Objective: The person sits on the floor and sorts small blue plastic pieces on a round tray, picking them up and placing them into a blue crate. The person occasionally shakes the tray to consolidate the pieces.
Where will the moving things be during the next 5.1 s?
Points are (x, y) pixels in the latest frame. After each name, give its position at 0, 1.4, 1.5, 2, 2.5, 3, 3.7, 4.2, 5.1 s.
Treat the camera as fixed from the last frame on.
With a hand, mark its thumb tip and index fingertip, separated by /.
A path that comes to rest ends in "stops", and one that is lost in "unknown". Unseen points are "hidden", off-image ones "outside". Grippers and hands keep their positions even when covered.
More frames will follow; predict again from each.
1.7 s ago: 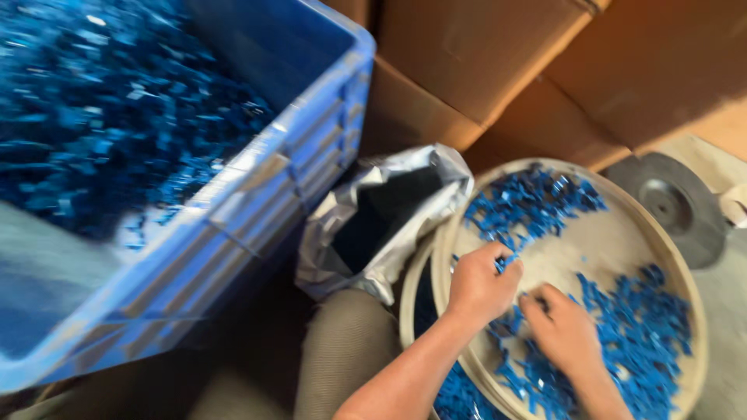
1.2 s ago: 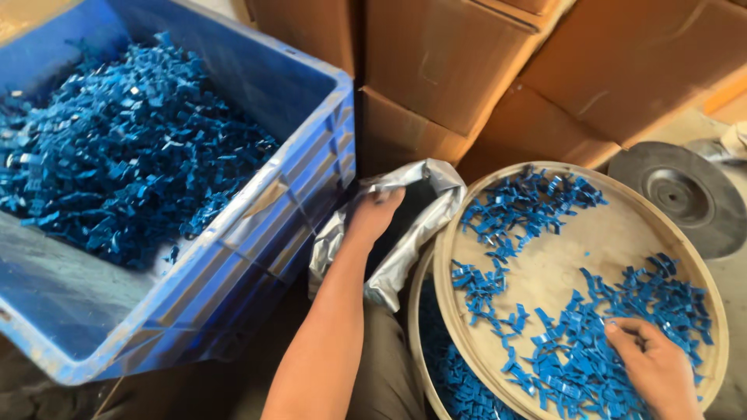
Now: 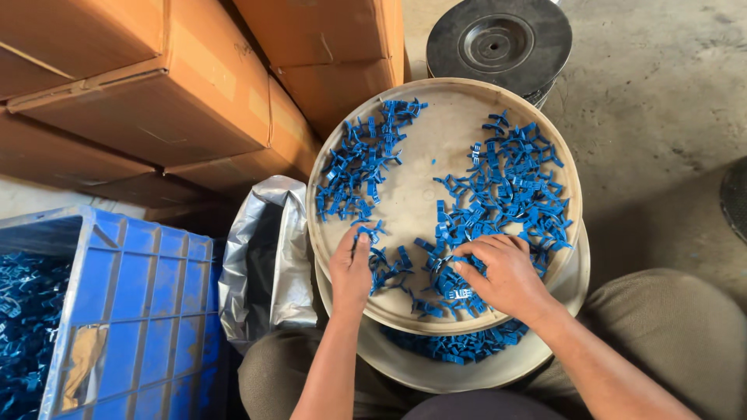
handful of small blue plastic pieces: (364, 237) (385, 274) (388, 274) (404, 289) (412, 302) (356, 279) (347, 278) (394, 270) (393, 280)
left hand: (365, 236)/(370, 226) (398, 268)/(401, 260) (404, 274)/(404, 264) (418, 287)/(422, 290) (420, 288)/(423, 298) (354, 264)/(360, 265) (348, 261)/(349, 264) (403, 272)/(399, 288) (408, 280)/(393, 281)
right hand: (458, 270)/(460, 257) (415, 286)/(414, 275) (417, 289)/(416, 278) (429, 293)/(432, 284) (442, 299)/(444, 287) (463, 272)/(466, 257) (382, 269)/(374, 259) (400, 248)/(404, 243) (396, 252)/(399, 244)

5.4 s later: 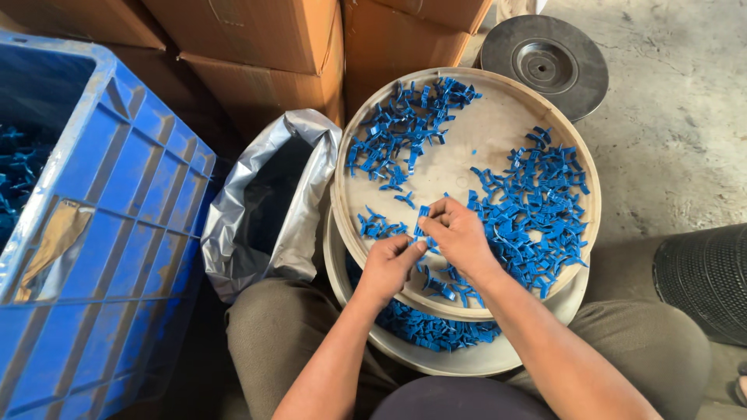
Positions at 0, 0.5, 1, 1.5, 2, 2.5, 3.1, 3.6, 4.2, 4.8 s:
handful of small blue plastic pieces: (409, 244) (376, 239) (383, 239) (385, 229) (365, 235) (361, 236) (356, 238) (357, 233) (362, 237) (362, 239)
left hand: (425, 245)/(416, 261) (366, 224)/(375, 225) (407, 229)/(398, 234) (394, 222)/(394, 224) (358, 217)/(361, 214) (349, 212)/(349, 212) (344, 209)/(348, 213) (350, 208)/(349, 213) (357, 207)/(356, 212) (349, 212)/(354, 212)
right hand: (420, 222)/(426, 219) (437, 248)/(429, 226) (427, 256)/(422, 245) (434, 242)/(440, 240) (406, 256)/(405, 243) (404, 237)/(415, 227) (388, 239)/(384, 225) (387, 238)/(382, 226) (405, 249)/(408, 242) (380, 231)/(370, 214)

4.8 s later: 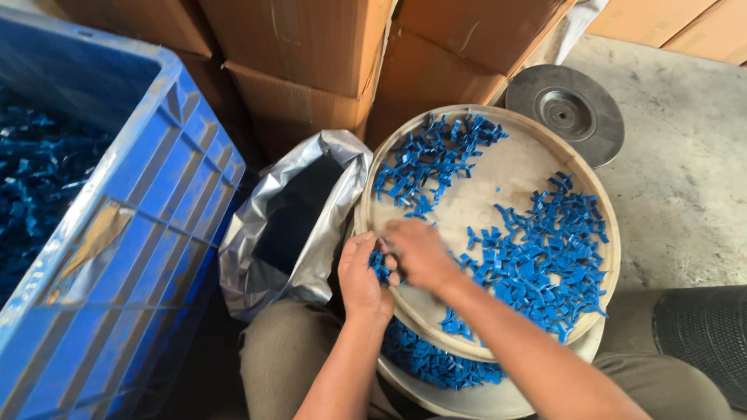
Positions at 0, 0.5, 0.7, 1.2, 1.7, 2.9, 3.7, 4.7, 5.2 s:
handful of small blue plastic pieces: (379, 265) (321, 240) (265, 201) hidden hidden hidden hidden hidden hidden
handful of small blue plastic pieces: hidden hidden hidden hidden hidden hidden hidden (416, 248) (386, 228)
left hand: (368, 236)/(373, 237) (299, 205)/(306, 207) (253, 168)/(261, 177) (379, 215)/(366, 197) (454, 268)/(432, 243) (431, 249)/(412, 223) (371, 218)/(372, 212) (438, 252)/(438, 255) (403, 228)/(403, 225)
right hand: (394, 257)/(385, 239) (479, 292)/(480, 280) (495, 291)/(500, 284) (508, 294)/(510, 282) (514, 317)/(514, 302) (472, 338)/(466, 317) (471, 324)/(469, 315) (471, 269)/(469, 257) (476, 282)/(475, 270)

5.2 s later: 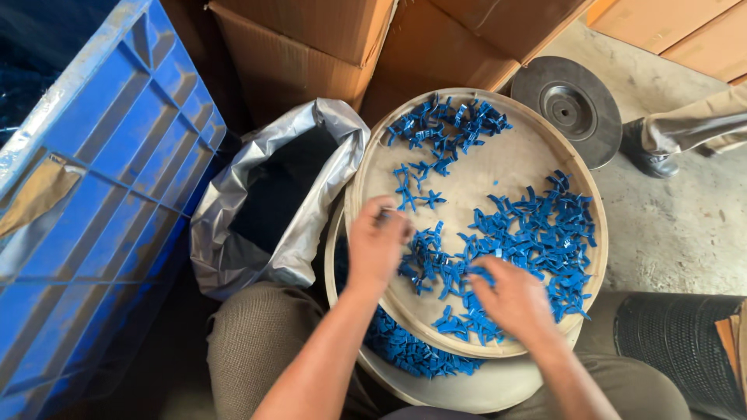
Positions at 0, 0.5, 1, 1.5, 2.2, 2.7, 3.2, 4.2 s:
handful of small blue plastic pieces: (384, 218) (388, 235) (419, 242) (393, 232) (399, 233) (420, 240) (384, 223) (384, 226)
left hand: (403, 219)/(403, 216) (389, 212)/(389, 217) (437, 240)/(435, 246) (390, 212)/(396, 219) (420, 231)/(411, 233) (441, 237)/(433, 243) (383, 201)/(387, 207) (404, 216)/(400, 218)
right hand: (472, 281)/(471, 269) (422, 267)/(429, 252) (433, 262)/(439, 254) (470, 245)/(481, 233) (446, 238)/(436, 227) (454, 248)/(461, 240) (496, 234)/(508, 220) (402, 236)/(411, 228)

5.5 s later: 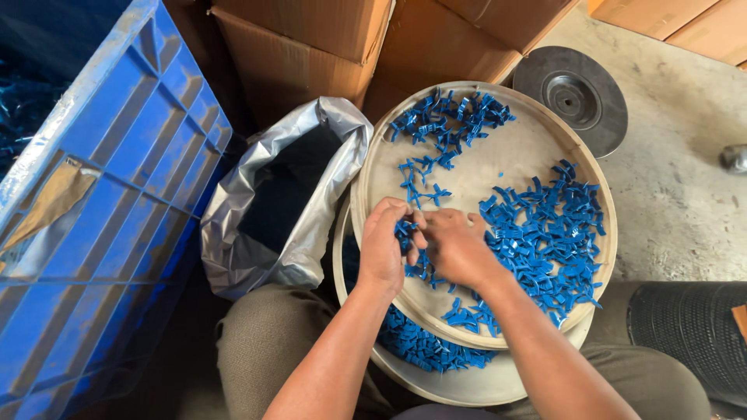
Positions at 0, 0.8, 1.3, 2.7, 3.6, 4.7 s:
handful of small blue plastic pieces: (405, 233) (391, 221) (393, 224) (398, 224) (396, 221) (416, 241)
left hand: (403, 205)/(412, 212) (413, 207)/(407, 213) (417, 211)/(413, 217) (409, 203)/(413, 227) (420, 208)/(415, 213) (411, 204)/(421, 219)
right hand: (436, 246)/(424, 225) (434, 261)/(417, 250) (449, 237)/(447, 229) (451, 242)/(453, 233) (421, 263)/(418, 254) (451, 253)/(446, 237)

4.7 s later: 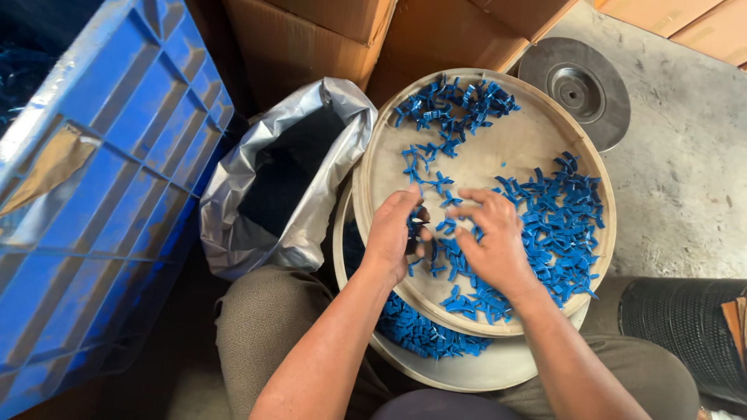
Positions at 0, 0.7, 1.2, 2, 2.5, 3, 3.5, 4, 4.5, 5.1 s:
handful of small blue plastic pieces: (416, 226) (424, 223) (442, 238) (384, 215) (388, 214) (393, 205) (389, 199) (424, 227) (407, 208) (404, 213)
left hand: (411, 189)/(421, 204) (453, 217)/(445, 233) (465, 227)/(458, 244) (378, 182)/(382, 191) (385, 182)/(385, 182) (387, 178)/(398, 191) (417, 195)/(409, 210) (442, 229)/(433, 238) (423, 195)/(423, 213) (401, 188)/(412, 181)
right hand: (451, 239)/(445, 223) (467, 233)/(465, 224) (505, 246)/(497, 242) (409, 268)/(412, 248) (435, 246)/(435, 236) (419, 215)/(421, 201) (438, 204)/(436, 192) (467, 216)/(466, 219) (451, 244)/(460, 236) (415, 174)/(407, 163)

